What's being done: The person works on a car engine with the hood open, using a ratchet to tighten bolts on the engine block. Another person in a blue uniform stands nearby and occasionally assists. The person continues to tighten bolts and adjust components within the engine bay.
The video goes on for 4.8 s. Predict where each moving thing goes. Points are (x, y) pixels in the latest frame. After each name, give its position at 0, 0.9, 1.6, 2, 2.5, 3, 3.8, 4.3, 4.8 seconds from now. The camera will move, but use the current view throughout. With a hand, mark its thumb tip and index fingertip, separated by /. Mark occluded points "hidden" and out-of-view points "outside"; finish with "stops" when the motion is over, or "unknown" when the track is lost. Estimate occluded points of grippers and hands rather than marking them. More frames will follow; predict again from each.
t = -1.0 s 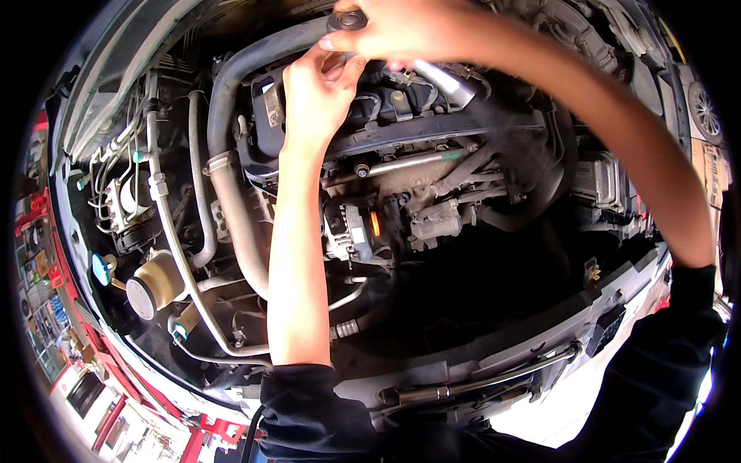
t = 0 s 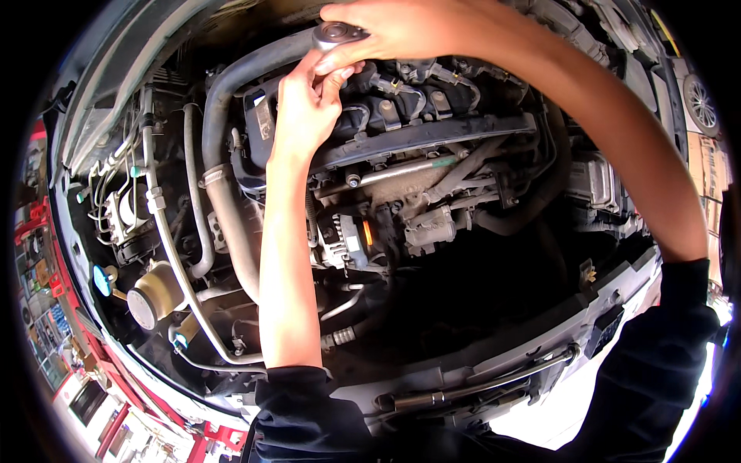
chrome ratchet with black grip: (345, 35) (424, 112) (456, 88) (464, 94) (327, 41) (328, 48) (411, 142) (458, 136) (467, 123)
left hand: (349, 68)/(345, 56) (325, 80)/(324, 81) (335, 76)/(329, 68) (361, 68)/(350, 63) (357, 69)/(346, 60) (344, 66)/(340, 63) (331, 69)/(323, 54) (374, 66)/(360, 50) (368, 63)/(364, 50)
right hand: (334, 60)/(351, 36) (268, 71)/(330, 86) (288, 66)/(343, 74) (315, 43)/(364, 66) (314, 52)/(356, 48) (310, 59)/(338, 45) (295, 35)/(309, 73) (328, 32)/(346, 61) (353, 24)/(367, 53)

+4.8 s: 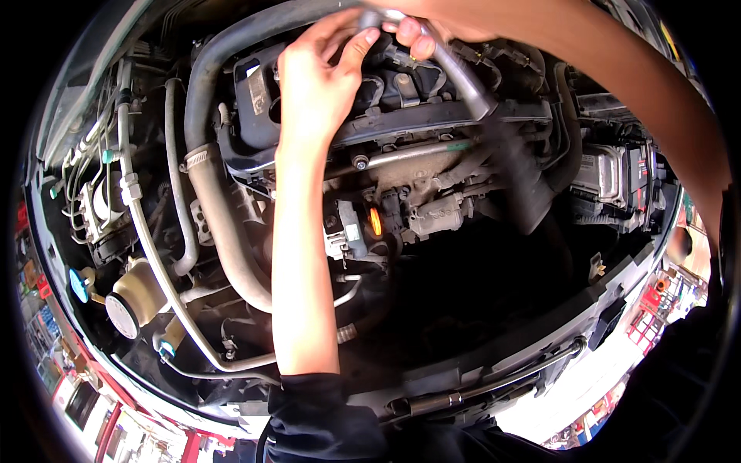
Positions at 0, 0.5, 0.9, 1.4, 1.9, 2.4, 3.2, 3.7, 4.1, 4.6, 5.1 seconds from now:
chrome ratchet with black grip: (478, 103) (306, 173) (441, 117) (389, 56) (337, 9) (407, 5) (450, 14) (451, 49) (436, 21) outside (447, 12)
left hand: (372, 33)/(366, 19) (336, 42)/(326, 42) (351, 36)/(346, 22) (348, 42)/(333, 21) (347, 35)/(337, 21) outside outside/(329, 8) outside/(337, 16) outside/(318, 12) outside/(320, 6) outside/(338, 7)
right hand: outside/(369, 24) (307, 43)/(318, 15) outside/(326, 49) (303, 23)/(325, 12) outside (417, 8)/(427, 12) (422, 27)/(476, 30) (427, 51)/(479, 78) (426, 29)/(464, 35) (449, 6)/(482, 7) (466, 22)/(485, 6)

